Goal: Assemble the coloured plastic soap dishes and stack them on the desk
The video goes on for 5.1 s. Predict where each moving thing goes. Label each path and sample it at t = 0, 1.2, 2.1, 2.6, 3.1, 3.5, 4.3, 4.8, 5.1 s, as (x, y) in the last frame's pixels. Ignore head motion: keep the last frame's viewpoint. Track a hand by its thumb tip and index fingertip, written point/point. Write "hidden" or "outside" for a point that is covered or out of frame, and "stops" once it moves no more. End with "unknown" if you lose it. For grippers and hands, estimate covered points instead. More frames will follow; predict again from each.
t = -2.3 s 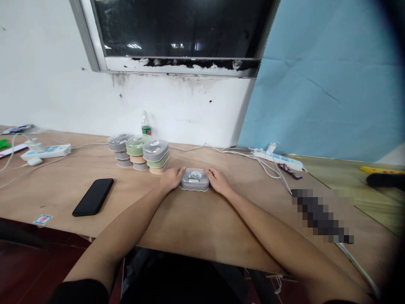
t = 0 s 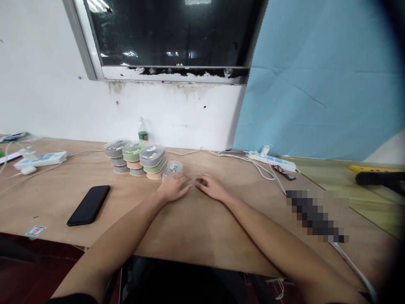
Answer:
grey soap dish body: (173, 172) (173, 172) (189, 182) stops
clear plastic lid: (173, 167) (173, 167) (189, 177) (189, 174) (196, 172) (202, 172) (202, 169) (200, 159) (200, 159)
left hand: (191, 187)/(192, 180) (193, 195)/(194, 189) (191, 191)/(187, 174) (190, 184)/(182, 162) (190, 196)/(188, 179) stops
right hand: (198, 185)/(196, 181) (197, 185)/(196, 181) (201, 176)/(201, 168) (203, 174)/(201, 169) unknown

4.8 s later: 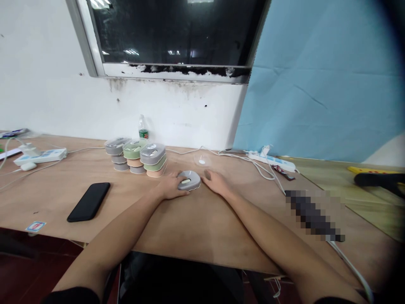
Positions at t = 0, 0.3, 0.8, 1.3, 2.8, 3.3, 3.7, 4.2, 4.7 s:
grey soap dish body: (189, 181) (189, 181) (191, 175) (191, 176) (183, 174) (185, 174) (187, 175) (189, 175) (190, 176)
cream soap dish tray: hidden hidden (196, 182) (197, 180) hidden (213, 158) (213, 160) (209, 158) (208, 161)
left hand: (189, 195)/(188, 179) (189, 194)/(188, 179) (191, 184)/(188, 175) (190, 184)/(188, 175) (176, 166)/(177, 165) (182, 173)/(178, 166) (184, 175)/(180, 168) (184, 178)/(181, 169) (183, 178)/(182, 170)

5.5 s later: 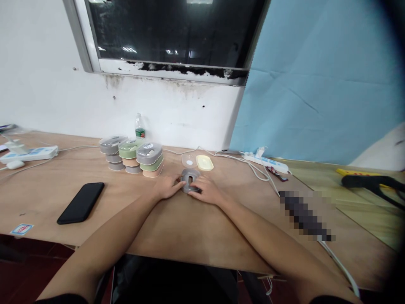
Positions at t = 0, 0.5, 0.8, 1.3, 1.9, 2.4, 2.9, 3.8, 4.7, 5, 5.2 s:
grey soap dish body: (190, 180) (206, 177) (233, 174) (223, 163) (219, 163) stops
grey soap dish body: (149, 155) (149, 155) (149, 155) (149, 155) (149, 155) (149, 155) (149, 155) (149, 155) (160, 155) (184, 173) (183, 176)
clear plastic lid: (149, 149) (149, 149) (149, 149) (149, 149) (149, 149) (149, 149) (149, 149) (149, 149) (159, 149) (183, 167) (183, 171)
left hand: (185, 182)/(185, 176) (185, 184)/(184, 177) (185, 185)/(184, 178) (185, 186)/(184, 179) (185, 186)/(183, 179) (185, 186)/(183, 179) (185, 186)/(183, 179) (182, 179)/(182, 173) (165, 163)/(160, 152) (183, 180)/(181, 166) (183, 183)/(181, 168)
right hand: (190, 192)/(190, 188) (195, 185)/(198, 188) (210, 175)/(212, 177) (225, 172)/(219, 168) (193, 172)/(196, 162) (190, 164)/(194, 158) (204, 165)/(208, 159) (202, 161)/(203, 157) (193, 162)/(191, 159) (196, 160)/(192, 161) (192, 163)/(188, 166)

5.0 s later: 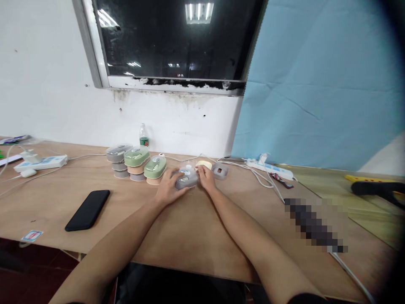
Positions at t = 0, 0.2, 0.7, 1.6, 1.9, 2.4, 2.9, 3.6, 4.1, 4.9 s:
grey soap dish body: (187, 180) (186, 183) (182, 182) (177, 190) (183, 183) (183, 183) (182, 176) (189, 174) (202, 170) (220, 164)
clear plastic lid: (186, 174) (186, 178) (182, 176) (180, 161) (191, 154) (187, 163) stops
left hand: (186, 187)/(184, 173) (186, 190)/(184, 175) (183, 185)/(179, 173) (176, 173)/(174, 164) (185, 189)/(180, 177) (185, 195)/(179, 178) (184, 183)/(175, 172) (183, 181)/(176, 169) (189, 193)/(185, 181) (188, 195)/(186, 184)
right hand: (199, 167)/(195, 168) (194, 170)/(191, 174) (188, 176)/(187, 169) (177, 181)/(173, 178) (190, 165)/(187, 162) (192, 169)/(187, 167) (193, 169)/(190, 163) (197, 170)/(194, 170) unknown

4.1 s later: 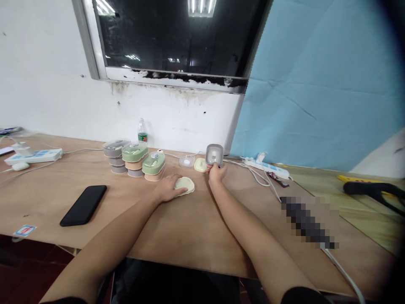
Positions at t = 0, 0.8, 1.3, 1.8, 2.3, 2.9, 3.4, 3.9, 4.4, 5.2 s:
grey soap dish body: (201, 167) (219, 162) (219, 162) (219, 162) (220, 162) stops
cream soap dish tray: (184, 186) (184, 186) (185, 185) (184, 186) (184, 186) (184, 185) (182, 170) (208, 163) (203, 163) (202, 163)
left hand: (187, 190)/(183, 178) (186, 192)/(184, 181) (186, 194)/(184, 181) (186, 197)/(183, 180) (186, 196)/(182, 179) (185, 196)/(183, 181) (182, 179)/(179, 169) (179, 174)/(174, 161) (180, 179)/(180, 172) (164, 169)/(158, 158)

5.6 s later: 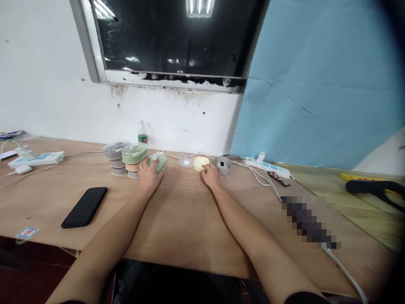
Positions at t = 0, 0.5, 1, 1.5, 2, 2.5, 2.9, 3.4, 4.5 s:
green soap dish body: (159, 164) (162, 164) (182, 181) (181, 185) (182, 184) (183, 184) (182, 182) (179, 173) (187, 177)
clear plastic lid: (158, 158) (162, 159) (182, 176) (178, 167) (186, 161) stops
cream soap dish tray: hidden hidden hidden hidden hidden hidden hidden (184, 180) (224, 153)
left hand: (163, 169)/(158, 159) (168, 172)/(164, 162) (185, 188)/(184, 174) (177, 174)/(166, 158) (183, 185)/(180, 174) (185, 189)/(182, 178) (186, 195)/(182, 177) (182, 181)/(175, 170) (187, 188)/(188, 176)
right hand: (203, 170)/(201, 166) (205, 168)/(202, 164) (189, 174)/(186, 170) (193, 168)/(190, 166) (191, 158)/(197, 157) (193, 166)/(192, 160) (191, 166)/(190, 161) (192, 166)/(188, 162) (227, 164)/(221, 163)

